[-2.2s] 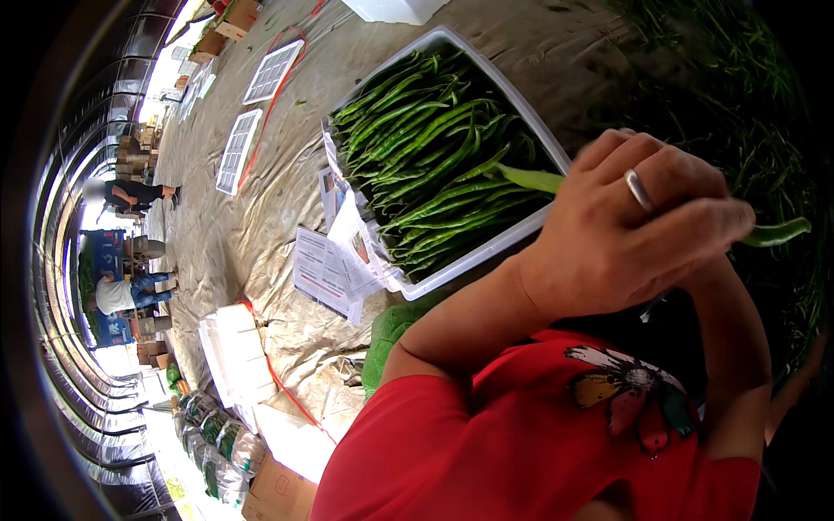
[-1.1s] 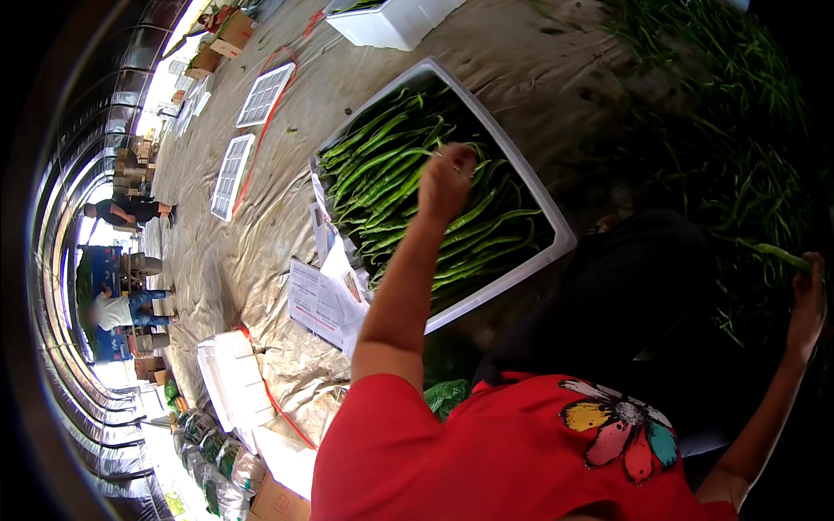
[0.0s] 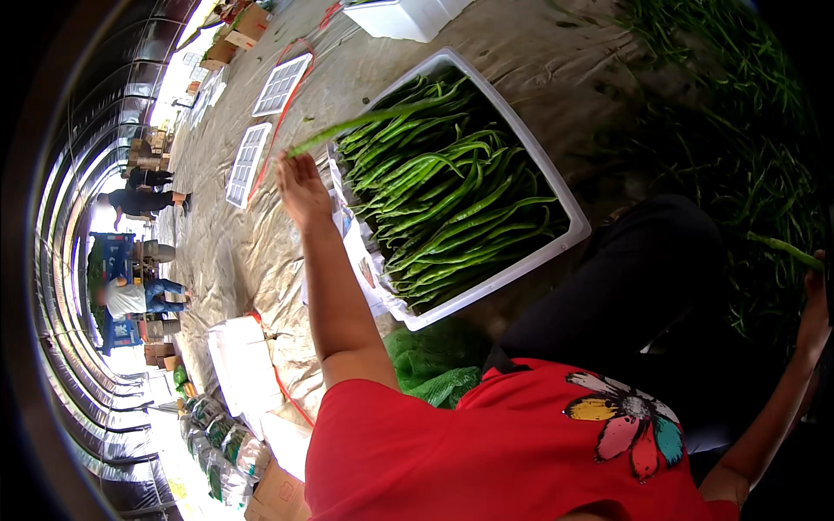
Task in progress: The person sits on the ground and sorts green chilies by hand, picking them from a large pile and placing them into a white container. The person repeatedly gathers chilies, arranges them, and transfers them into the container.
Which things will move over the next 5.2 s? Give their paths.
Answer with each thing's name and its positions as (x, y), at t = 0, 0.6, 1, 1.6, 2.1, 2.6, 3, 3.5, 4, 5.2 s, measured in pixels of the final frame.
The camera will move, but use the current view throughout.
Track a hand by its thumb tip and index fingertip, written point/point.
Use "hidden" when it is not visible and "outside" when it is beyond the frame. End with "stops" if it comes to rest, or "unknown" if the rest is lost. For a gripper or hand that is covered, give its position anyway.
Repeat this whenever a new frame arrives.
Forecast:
long green chili: (788, 250) (788, 259) (783, 260) (780, 254) (786, 259) (771, 249) (772, 223) (772, 185) (793, 236) (791, 315)
slender green chili: (371, 119) (424, 121) hidden hidden hidden hidden hidden hidden hidden hidden
left hand: (279, 165)/(282, 155) (417, 119)/(418, 113) (471, 139)/(478, 137) (475, 137)/(476, 137) (434, 121)/(424, 106) (482, 172)/(470, 152) (427, 204)/(408, 187) (349, 285)/(348, 280) (340, 205)/(332, 202) (411, 142)/(400, 134)
right hand: (827, 264)/(820, 249) (818, 266)/(809, 256) (815, 265)/(809, 256) (811, 258)/(804, 249) (817, 268)/(810, 255) (788, 248)/(788, 235) (744, 154)/(740, 152) (773, 176)/(769, 169) (790, 228)/(786, 221) (789, 305)/(782, 295)

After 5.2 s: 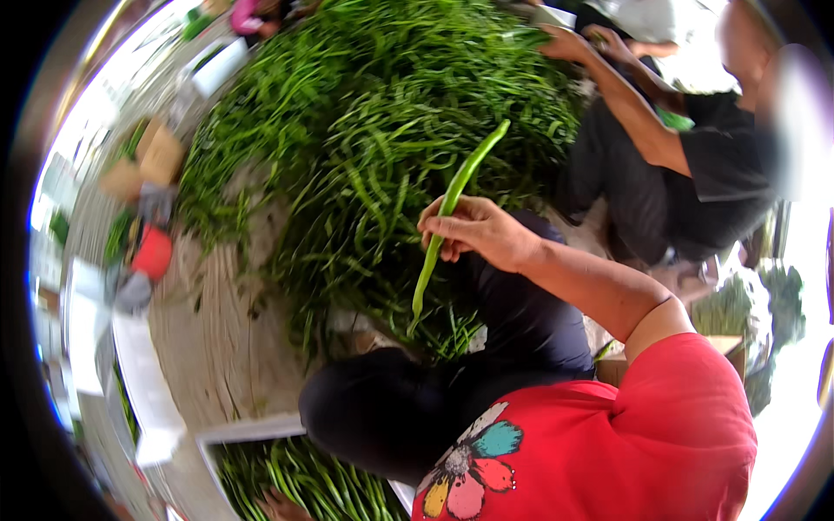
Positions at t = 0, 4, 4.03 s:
left hand: (271, 492)/(263, 495) (324, 241)/(319, 227) (325, 243)/(322, 229)
right hand: (433, 220)/(424, 224) (417, 191)/(408, 191) (419, 188)/(410, 187)

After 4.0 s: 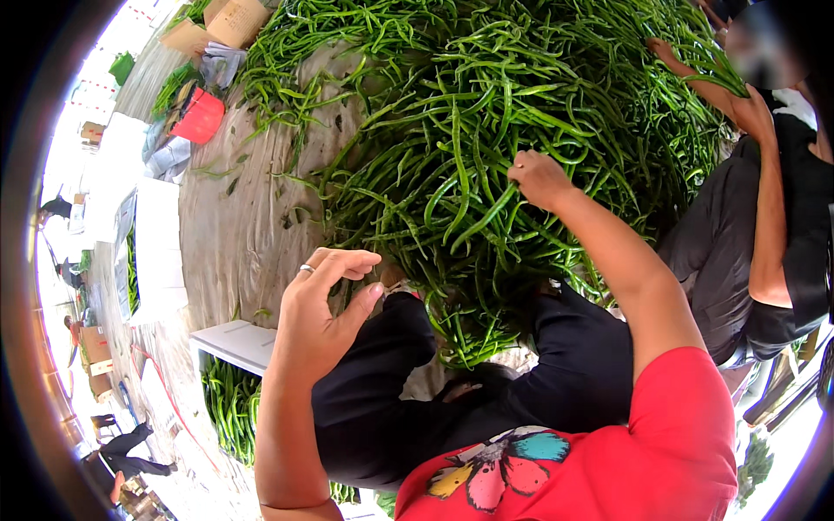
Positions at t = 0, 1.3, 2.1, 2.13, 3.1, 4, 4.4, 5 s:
bunch of green chilies: hidden (431, 132) (372, 154) (367, 150) (345, 142) (340, 130) (411, 131) (450, 137)
left hand: (375, 288)/(376, 262) (449, 214)/(458, 209) (407, 234)/(418, 221) (401, 234)/(411, 221) (368, 224)/(372, 214) (389, 202)/(399, 191) (452, 208)/(465, 200) (451, 225)/(444, 203)
right hand: (527, 182)/(517, 177) (587, 231)/(582, 228) (600, 201)/(600, 200) (600, 205)/(601, 203) (528, 191)/(530, 170) (536, 153)/(545, 124) (483, 173)/(486, 162) (498, 147)/(504, 144)

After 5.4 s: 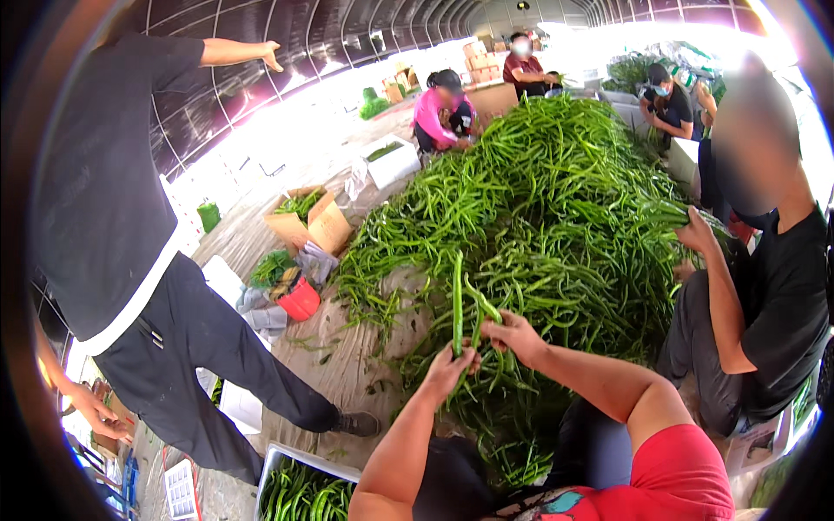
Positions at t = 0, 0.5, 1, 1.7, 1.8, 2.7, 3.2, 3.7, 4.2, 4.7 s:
bunch of green chilies: (457, 310) (428, 330) (463, 338) (415, 320) (414, 313) (435, 300) (430, 296) (465, 374) (406, 327) (412, 324)
curved green chili: hidden hidden hidden hidden hidden (610, 291) (527, 297) (528, 336) hidden hidden
left hand: (473, 344)/(476, 339) (442, 338)/(448, 328) (472, 351)/(480, 350) (430, 340)/(435, 343) (431, 337)/(437, 339) (452, 320)/(456, 322) (453, 317)/(457, 315) (463, 392)/(463, 395) (413, 336)/(416, 337) (430, 343)/(430, 338)
right hand: (489, 319)/(488, 317) (513, 321)/(514, 325) (465, 328)/(466, 337) (565, 306)/(562, 308) (583, 288)/(580, 287) (617, 304)/(621, 300) (540, 314)/(532, 317) (537, 346)/(534, 352) (517, 351)/(509, 349) (488, 345)/(482, 337)

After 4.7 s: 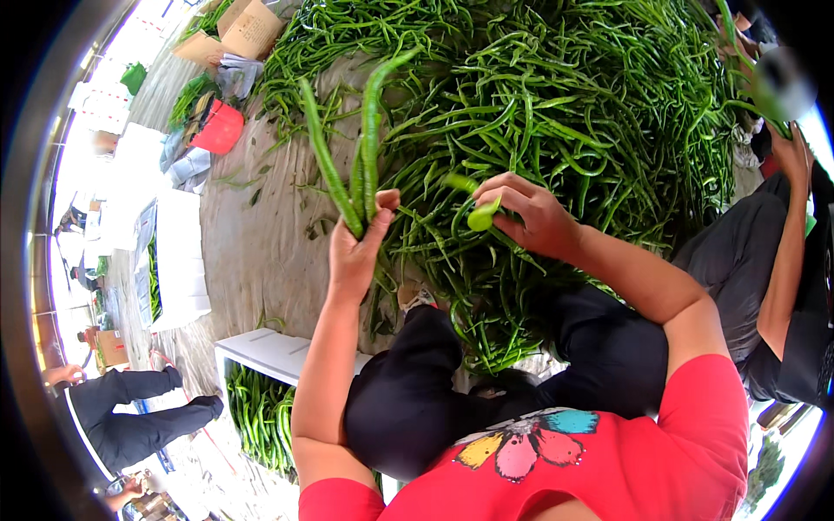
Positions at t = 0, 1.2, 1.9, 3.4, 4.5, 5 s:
bunch of green chilies: (354, 176) (381, 216) (332, 246) (357, 225) (347, 234) (375, 231)
thin green chili: (480, 212) (420, 217) hidden hidden hidden hidden
pale wrinkled green chili: hidden hidden hidden hidden (484, 122) (442, 87)
left hand: (389, 211)/(389, 199) (400, 252)/(401, 241) (351, 249)/(346, 234) (385, 240)/(378, 223) (374, 241)/(368, 227) (395, 241)/(398, 227)
right hand: (493, 216)/(486, 205) (448, 203)/(438, 192) (505, 103)/(507, 94) (531, 120)/(534, 114) (495, 146)/(504, 139) (474, 124)/(462, 122)

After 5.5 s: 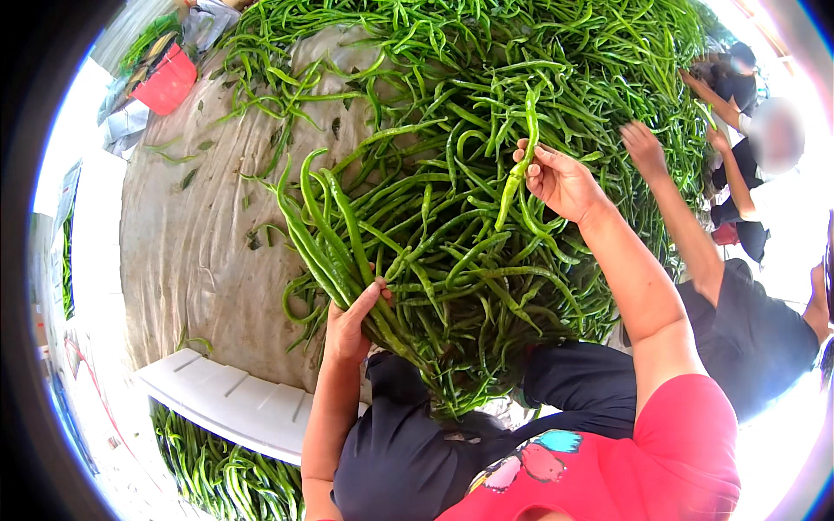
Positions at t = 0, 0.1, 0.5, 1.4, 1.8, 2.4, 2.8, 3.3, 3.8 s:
bunch of green chilies: (339, 274) (339, 271) (317, 271) (303, 283) (322, 277) (366, 248) (371, 231) (357, 240) (329, 248)
pale wrinkled green chili: (524, 156) (522, 157) (507, 160) hidden hidden hidden hidden hidden hidden
glossy green chili: hidden hidden hidden hidden (549, 172) (561, 173) (493, 186) hidden hidden
left hand: (374, 286)/(371, 266) (372, 284)/(369, 264) (351, 278)/(345, 265) (335, 284)/(326, 272) (363, 290)/(353, 271) (409, 284)/(401, 263) (418, 272)/(408, 255) (401, 289)/(388, 264) (371, 280)/(354, 257)
right hand: (541, 148)/(521, 143) (540, 146)/(520, 142) (522, 193)/(509, 195) (504, 192)/(512, 190) (547, 188)/(533, 187) (557, 182)/(536, 171) (492, 204)/(477, 200) (568, 115)/(571, 103) (533, 145)/(560, 125)

